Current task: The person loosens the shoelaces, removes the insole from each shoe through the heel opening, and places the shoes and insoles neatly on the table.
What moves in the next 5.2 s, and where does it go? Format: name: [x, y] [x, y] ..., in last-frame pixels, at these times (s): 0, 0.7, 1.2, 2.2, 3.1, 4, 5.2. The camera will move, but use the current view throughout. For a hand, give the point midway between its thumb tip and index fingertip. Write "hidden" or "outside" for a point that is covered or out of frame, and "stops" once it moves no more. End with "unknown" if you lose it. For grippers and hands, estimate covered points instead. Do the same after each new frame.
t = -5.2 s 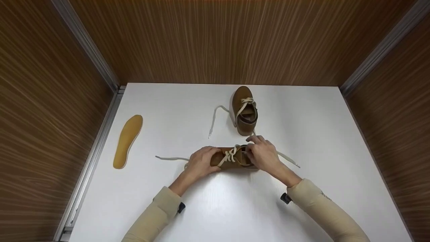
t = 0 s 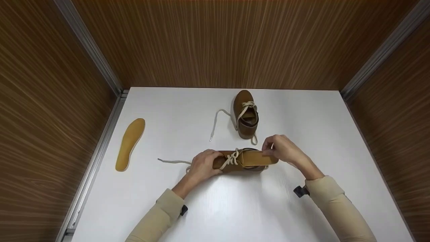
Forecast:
yellow insole: [250, 159] [254, 158] [258, 158] [263, 158] [268, 157] [276, 156] [278, 141]
right hand: [267, 152] [272, 151] [277, 151] [282, 151] [290, 150] [301, 149] [306, 141]

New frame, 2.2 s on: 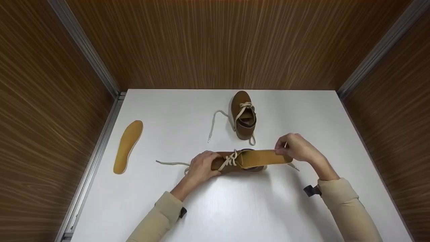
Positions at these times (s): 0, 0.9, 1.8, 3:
yellow insole: [261, 158] [266, 157] [274, 157] [276, 142]
right hand: [280, 151] [288, 150] [298, 149] [304, 141]

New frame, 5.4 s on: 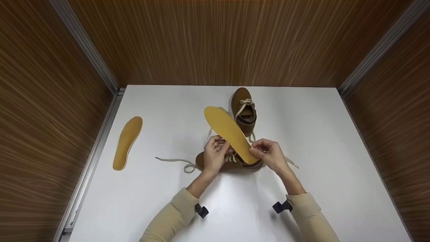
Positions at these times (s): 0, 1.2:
right hand: [254, 148] [245, 138]

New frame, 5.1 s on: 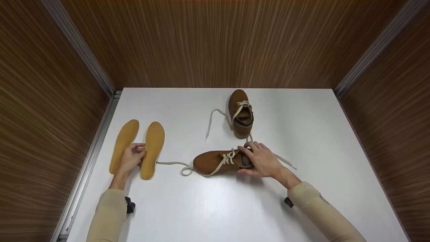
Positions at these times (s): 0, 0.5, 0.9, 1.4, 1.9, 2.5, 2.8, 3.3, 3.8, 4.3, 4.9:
brown lace-up shoe: [227, 161] [227, 161] [227, 161] [227, 161] [232, 162] [241, 164] [241, 164] [244, 164] [254, 162] [266, 161] [274, 160]
left hand: [150, 146] [150, 146] [156, 146] [160, 149] stops
right hand: [241, 157] [241, 158] [239, 159] [240, 160] [246, 162] [256, 164] [254, 164] [257, 165] [268, 165] [281, 165] [289, 163]

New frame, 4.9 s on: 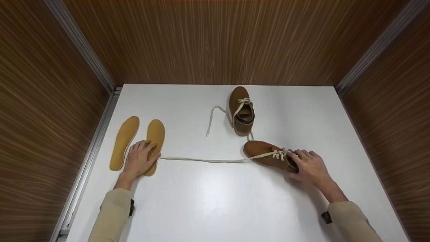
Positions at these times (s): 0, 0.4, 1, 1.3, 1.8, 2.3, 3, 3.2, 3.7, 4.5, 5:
brown lace-up shoe: [275, 157] [282, 155] [286, 149] [284, 144] [282, 137] [279, 130] [277, 120] [276, 119] [277, 119] [278, 118] [276, 115]
right hand: [290, 161] [297, 160] [301, 155] [299, 150] [296, 143] [292, 137] [288, 128] [287, 126] [287, 125] [285, 129] [281, 124]

